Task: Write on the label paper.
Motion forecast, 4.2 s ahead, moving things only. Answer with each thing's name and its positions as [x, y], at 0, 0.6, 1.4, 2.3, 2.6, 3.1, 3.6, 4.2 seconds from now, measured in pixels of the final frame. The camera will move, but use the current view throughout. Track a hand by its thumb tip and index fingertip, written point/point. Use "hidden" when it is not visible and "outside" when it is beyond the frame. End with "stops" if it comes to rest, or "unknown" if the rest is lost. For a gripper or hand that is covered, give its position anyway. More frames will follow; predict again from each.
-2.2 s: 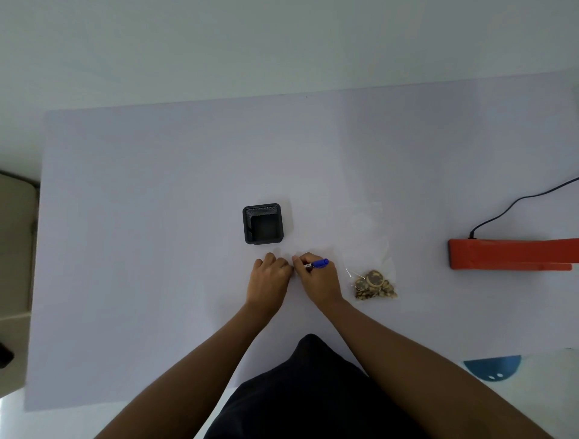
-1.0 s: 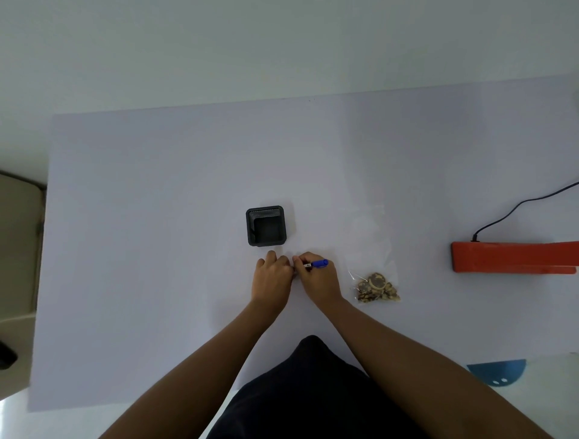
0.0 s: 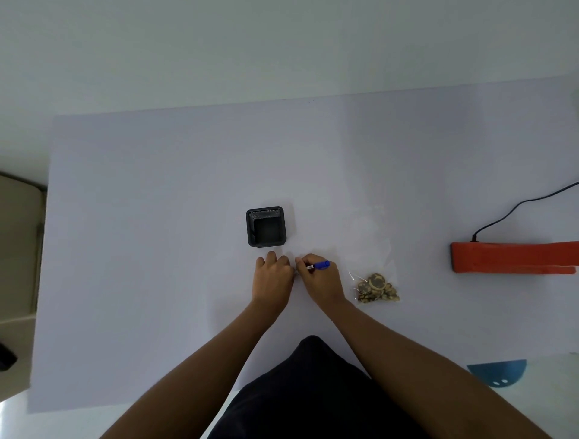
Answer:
blue marker pen: [315, 266] [315, 268] [315, 268] [318, 268] [319, 269] [313, 252] [319, 216] [345, 203]
small blue pen cap: hidden hidden hidden hidden hidden [275, 252] [268, 224] [285, 215]
left hand: [286, 276]/[285, 278] [291, 269]/[286, 273] [290, 270]/[286, 276] [290, 272]/[288, 274] [283, 280]/[274, 263] [263, 253]/[267, 250] [248, 229]/[254, 220] [266, 210]/[282, 211]
right hand: [299, 260]/[298, 268] [298, 261]/[298, 271] [298, 261]/[296, 271] [303, 261]/[301, 272] [301, 259]/[301, 270] [294, 237]/[279, 249] [301, 189]/[274, 217] [320, 174]/[296, 206]

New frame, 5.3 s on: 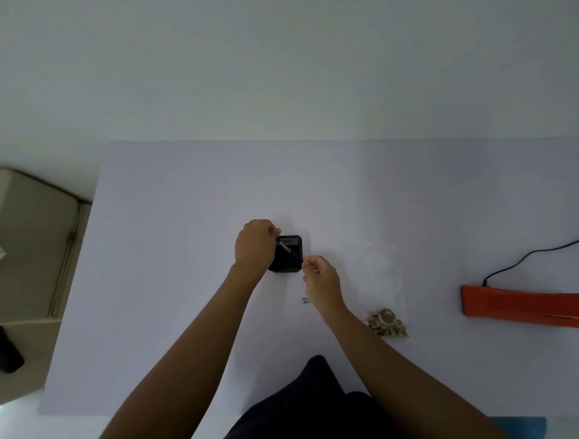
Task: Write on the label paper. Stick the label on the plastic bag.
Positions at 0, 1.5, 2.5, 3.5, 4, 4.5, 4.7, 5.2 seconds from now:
left hand: [273, 228]/[272, 236] [314, 307]/[316, 305] [314, 309]/[317, 303] [307, 309]/[305, 311] [310, 308]/[310, 305] [311, 306]/[309, 307] [312, 306]/[310, 308] [304, 297]/[306, 296]
right hand: [306, 263]/[302, 262] [338, 317]/[329, 304] [323, 307]/[320, 302] [323, 303]/[321, 307] [319, 308]/[324, 306] [328, 316]/[325, 308] stops

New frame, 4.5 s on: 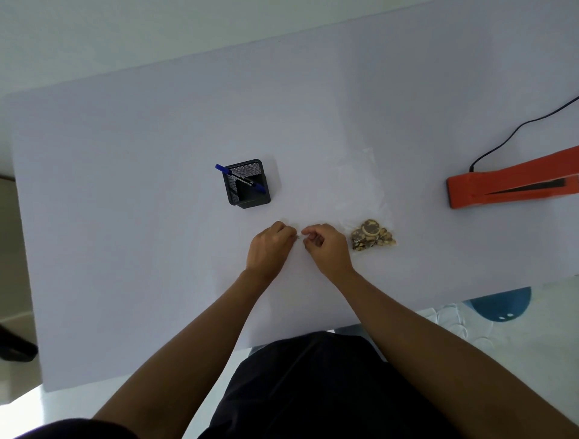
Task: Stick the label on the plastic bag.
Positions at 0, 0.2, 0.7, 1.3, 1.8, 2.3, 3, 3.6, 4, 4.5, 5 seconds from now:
small white label sticker: [299, 236] [298, 236] [286, 225] [351, 206] [356, 201] [357, 197] [359, 197] [359, 196] [360, 196] [356, 183] [336, 107]
clear plastic bag of gold pieces: [366, 211] [366, 211] [366, 211] [366, 211] [366, 211] [366, 211] [366, 211] [366, 211] [366, 211] [361, 194] [341, 119]
left hand: [291, 235]/[289, 237] [291, 235]/[290, 238] [278, 226]/[281, 225] [344, 203]/[344, 203] [348, 198]/[346, 202] [355, 195]/[346, 201] [353, 195]/[340, 201] [353, 192]/[336, 203] [344, 194]/[336, 203] [353, 211]/[339, 213] [332, 143]/[317, 141]
right hand: [310, 241]/[306, 234] [309, 240]/[303, 233] [305, 242]/[300, 234] [357, 205]/[358, 210] [362, 198]/[364, 203] [360, 195]/[363, 200] [363, 194]/[381, 190] [363, 194]/[382, 188] [376, 190]/[387, 197] [385, 209]/[386, 212] [368, 135]/[369, 132]

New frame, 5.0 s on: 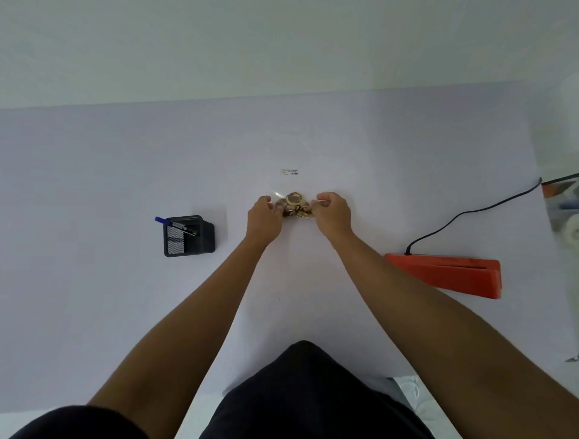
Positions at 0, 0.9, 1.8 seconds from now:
orange heat sealer: [446, 274] [446, 274] [442, 183]
left hand: [279, 205]/[269, 199] [408, 266]/[387, 264] [429, 175]/[399, 192]
right hand: [314, 202]/[318, 198] [439, 309]/[444, 299] [483, 219]/[485, 189]

